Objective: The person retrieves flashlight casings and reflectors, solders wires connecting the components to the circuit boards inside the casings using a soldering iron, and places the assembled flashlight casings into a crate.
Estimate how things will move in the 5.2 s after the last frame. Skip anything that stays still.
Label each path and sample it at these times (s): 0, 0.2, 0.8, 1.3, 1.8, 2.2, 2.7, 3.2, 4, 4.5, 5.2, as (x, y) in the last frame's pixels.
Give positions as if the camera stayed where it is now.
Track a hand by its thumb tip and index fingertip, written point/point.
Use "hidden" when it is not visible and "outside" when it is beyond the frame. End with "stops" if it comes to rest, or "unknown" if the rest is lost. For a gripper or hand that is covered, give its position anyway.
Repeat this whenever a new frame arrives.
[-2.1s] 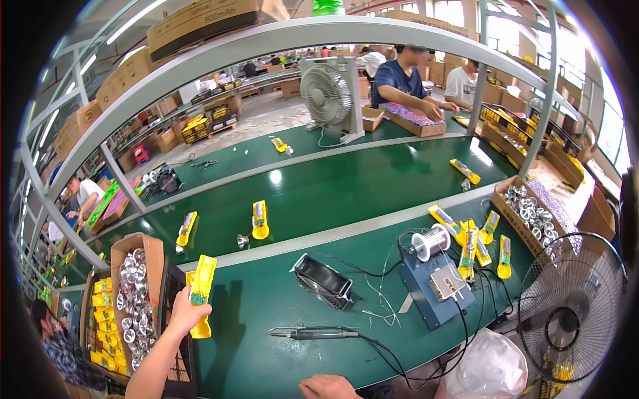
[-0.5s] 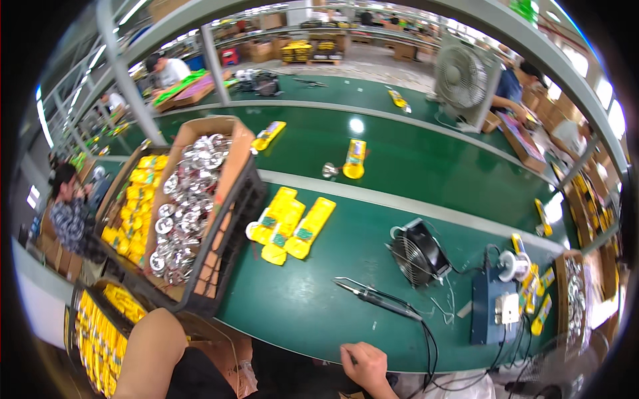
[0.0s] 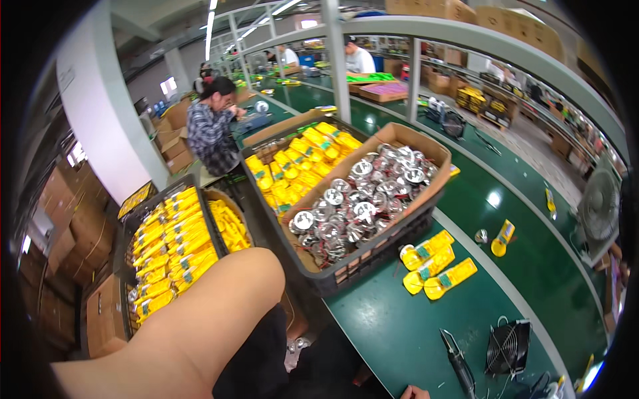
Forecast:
yellow flashlight casing with circuit board: (450, 278) (450, 278) (450, 278) (454, 280) (436, 318) stops
soldering iron: (459, 367) (459, 367) (454, 354) (472, 378) (473, 381) (469, 377) (470, 381) (473, 380) (468, 381) (457, 384) (461, 386)
silver reflector with wires: (406, 252) (406, 252) (406, 252) (406, 252) (408, 251) (392, 268) (380, 314) (378, 315) (374, 313) hidden hidden
right hand: (409, 389)/(410, 390) (410, 390)/(413, 391) (454, 367)/(463, 358) (469, 388)/(476, 383) (469, 390)/(477, 385) (467, 390)/(475, 386) (466, 392)/(476, 386) (472, 391)/(480, 387) (464, 391)/(474, 387) (451, 391)/(463, 388) (459, 389)/(466, 382)

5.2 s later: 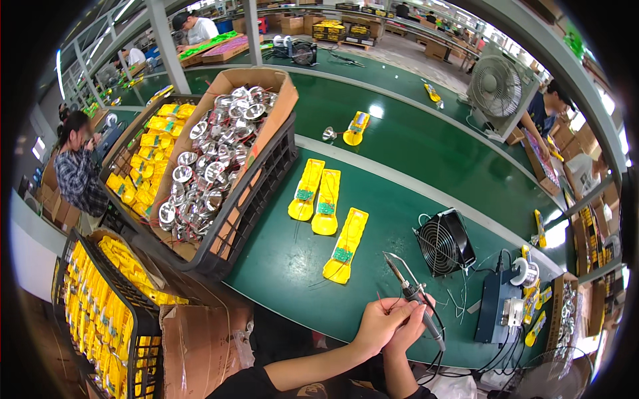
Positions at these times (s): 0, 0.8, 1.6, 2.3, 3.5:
yellow flashlight casing with circuit board: (345, 246) (345, 246) (342, 252) (343, 267) (347, 269)
soldering iron: (416, 301) (424, 266) (429, 266) (421, 288) (399, 296)
left hand: (413, 302)/(413, 310) (338, 282)/(337, 277) (336, 292)/(333, 291) (326, 290)/(322, 288) (328, 296)/(324, 290)
right hand: (416, 305)/(419, 294) (427, 261)/(423, 257) (424, 259)/(425, 256) (417, 281)/(422, 277) (396, 292)/(407, 290)

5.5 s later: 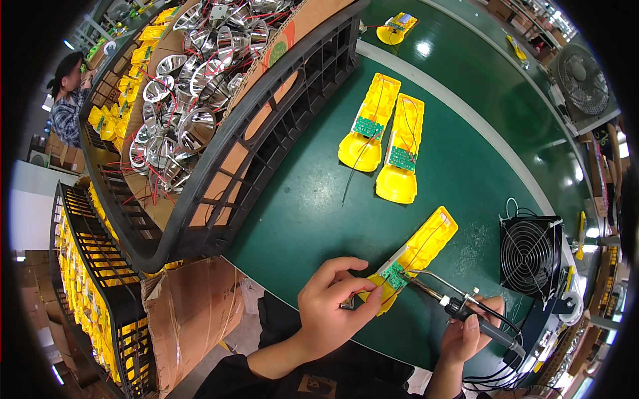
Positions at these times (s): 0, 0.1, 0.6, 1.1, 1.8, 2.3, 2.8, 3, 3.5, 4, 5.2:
yellow flashlight casing with circuit board: hidden (410, 260) (409, 261) (408, 262) (408, 262) (409, 262) (408, 262) (408, 262) (408, 264) (413, 265) (462, 75)
soldering iron: (467, 315) (470, 317) (478, 311) (482, 312) (477, 316) (468, 314) (464, 313) (463, 313) (466, 314) (472, 314) (459, 331)
silver reflector with wires: hidden (348, 301) (347, 307) (339, 322) (342, 318) (347, 299) (341, 292) (340, 292) (340, 292) hidden hidden
right hand: (473, 317)/(478, 307) (479, 318)/(481, 308) (488, 313)/(488, 305) (491, 313)/(493, 305) (487, 320)/(488, 307) (474, 315)/(479, 307) (467, 312)/(474, 306) (466, 315)/(471, 305) (472, 315)/(477, 307) (479, 311)/(482, 301) (457, 348)/(460, 349)

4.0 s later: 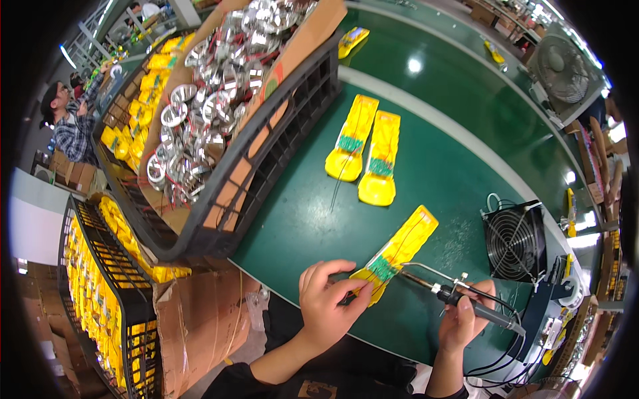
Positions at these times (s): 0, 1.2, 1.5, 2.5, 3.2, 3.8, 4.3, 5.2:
yellow flashlight casing with circuit board: (395, 256) (485, 100) (484, 86) (503, 80) (549, 71) (582, 69) stops
soldering iron: (460, 301) (455, 325) (457, 327) (464, 333) (473, 337) stops
left hand: (361, 286)/(358, 283) (420, 102)/(408, 78) (422, 89)/(408, 69) (423, 91)/(405, 70) (450, 101)/(440, 84) (458, 108)/(443, 101) (454, 107)/(439, 104) (456, 116)/(440, 93)
right hand: (465, 297)/(470, 289) (455, 342)/(459, 343) (458, 338)/(461, 339) (462, 335)/(461, 337) (469, 340)/(470, 343) stops

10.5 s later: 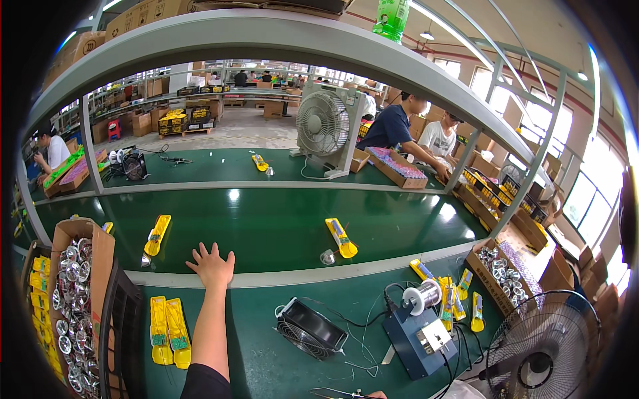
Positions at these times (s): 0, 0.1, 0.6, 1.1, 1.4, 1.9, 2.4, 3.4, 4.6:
soldering iron: (355, 396) (356, 396) (362, 397) (350, 382) (343, 380) hidden hidden hidden (376, 394)
left hand: (230, 254)/(212, 245) (231, 255)/(213, 245) (239, 257)/(224, 242) (246, 268)/(228, 255) (230, 316)/(220, 317) (244, 389)/(236, 379) (107, 366)/(84, 342) unknown
right hand: outside outside (364, 398)/(368, 395) (373, 388)/(374, 383) (371, 385)/(372, 381) (363, 383)/(364, 379) (359, 383)/(359, 379) (369, 388)/(368, 385) (377, 393)/(378, 389)

